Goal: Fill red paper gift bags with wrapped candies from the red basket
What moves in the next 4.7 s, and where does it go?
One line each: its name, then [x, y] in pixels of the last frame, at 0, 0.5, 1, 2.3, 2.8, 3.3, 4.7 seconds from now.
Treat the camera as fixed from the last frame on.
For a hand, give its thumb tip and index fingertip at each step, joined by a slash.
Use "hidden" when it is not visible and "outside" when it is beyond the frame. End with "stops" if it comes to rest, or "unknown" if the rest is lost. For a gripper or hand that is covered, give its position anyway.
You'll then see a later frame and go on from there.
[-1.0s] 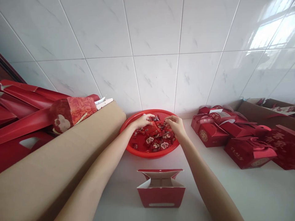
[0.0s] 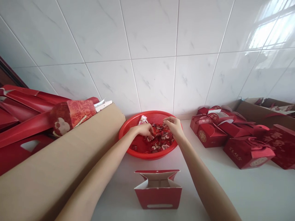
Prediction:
handful of red wrapped candies: [166, 125] [165, 119] [172, 118] [172, 118] [172, 118] [172, 118] [176, 118]
left hand: [154, 140]/[152, 137] [160, 118]/[161, 117] [160, 146]/[161, 139] [154, 141]/[157, 140] [157, 130]/[158, 126] [158, 125]/[152, 125] [149, 127]/[151, 124]
right hand: [164, 121]/[164, 121] [159, 119]/[161, 122] [167, 116]/[168, 118] [167, 115]/[169, 118] [166, 115]/[169, 117] [167, 115]/[168, 117] [172, 114]/[172, 116]

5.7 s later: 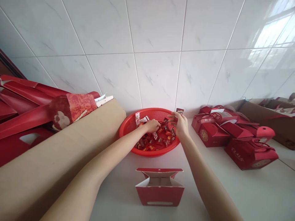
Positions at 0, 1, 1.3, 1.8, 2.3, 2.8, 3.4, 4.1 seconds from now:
left hand: [157, 128]/[160, 131] [152, 131]/[156, 127] [152, 132]/[155, 131] [151, 125]/[156, 124] [155, 132]/[158, 133] [148, 124]/[153, 125] [149, 125]/[151, 123] [149, 125]/[149, 125]

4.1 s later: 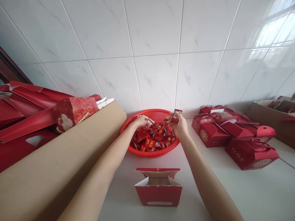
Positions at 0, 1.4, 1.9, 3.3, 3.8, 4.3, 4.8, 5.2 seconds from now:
left hand: [149, 126]/[149, 126] [156, 134]/[158, 134] [149, 127]/[153, 127] [149, 146]/[145, 139] [158, 128]/[154, 130] [157, 124]/[157, 122] [156, 133]/[158, 130] [155, 142]/[159, 137]

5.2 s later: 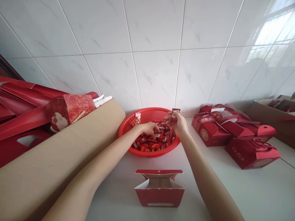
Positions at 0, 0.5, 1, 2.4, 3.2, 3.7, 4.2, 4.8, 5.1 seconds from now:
left hand: [155, 141]/[159, 136] [165, 122]/[162, 117] [155, 121]/[159, 115] [152, 126]/[155, 125] unknown
right hand: [172, 110]/[170, 114] [164, 115]/[168, 116] [163, 115]/[166, 116] [166, 113]/[167, 115] [167, 113]/[168, 115] stops

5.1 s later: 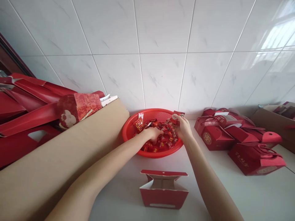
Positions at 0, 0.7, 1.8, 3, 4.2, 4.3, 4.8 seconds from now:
left hand: [154, 147]/[161, 138] [161, 131]/[162, 126] [159, 130]/[161, 132] unknown

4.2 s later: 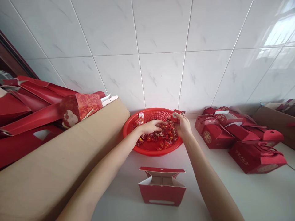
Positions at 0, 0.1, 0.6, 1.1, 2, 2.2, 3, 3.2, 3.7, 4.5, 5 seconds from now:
left hand: [162, 131]/[168, 125] [162, 131]/[166, 123] [165, 122]/[164, 122] [160, 124]/[163, 122] [147, 141]/[149, 139] [147, 139]/[149, 139] [161, 131]/[162, 130] [161, 128]/[159, 128] [159, 122]/[157, 122] [159, 140]/[164, 135] [158, 126]/[160, 122]

